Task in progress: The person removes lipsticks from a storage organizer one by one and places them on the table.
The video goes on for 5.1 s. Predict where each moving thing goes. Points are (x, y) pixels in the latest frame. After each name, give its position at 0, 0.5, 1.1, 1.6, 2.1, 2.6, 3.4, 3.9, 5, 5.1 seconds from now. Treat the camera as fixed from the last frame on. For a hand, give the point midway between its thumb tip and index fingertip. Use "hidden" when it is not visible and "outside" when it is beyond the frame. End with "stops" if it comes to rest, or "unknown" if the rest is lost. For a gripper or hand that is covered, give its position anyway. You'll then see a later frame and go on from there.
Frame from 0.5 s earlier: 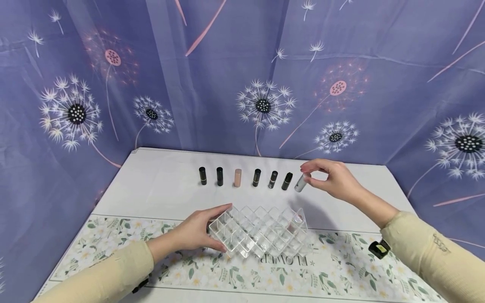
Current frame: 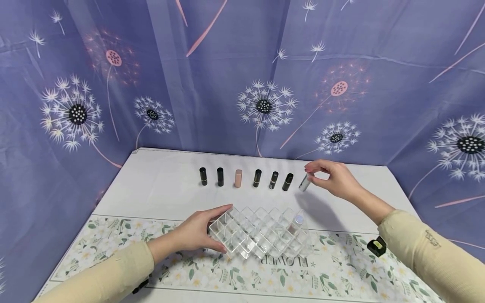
right hand: (309, 174) (309, 174) (308, 176) (306, 176) (306, 177) (310, 179) (304, 196) (301, 208) (301, 219) (301, 219)

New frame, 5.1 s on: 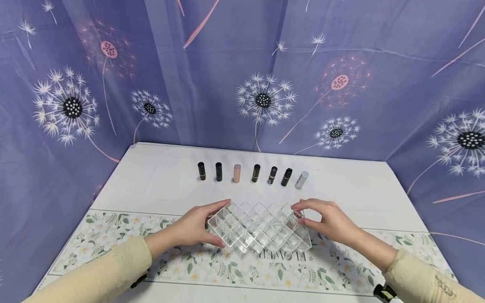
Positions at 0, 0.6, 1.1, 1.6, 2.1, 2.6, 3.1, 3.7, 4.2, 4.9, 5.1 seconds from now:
pink lipstick with white cap: (295, 219) (295, 217) (297, 215) (298, 212) (301, 207) (307, 196) (315, 185) (318, 178) (319, 178) (314, 181) (313, 182)
right hand: (299, 215) (299, 215) (302, 207) (303, 203) (306, 199) (313, 188) (322, 178) (325, 170) (324, 170) (319, 173) (319, 174)

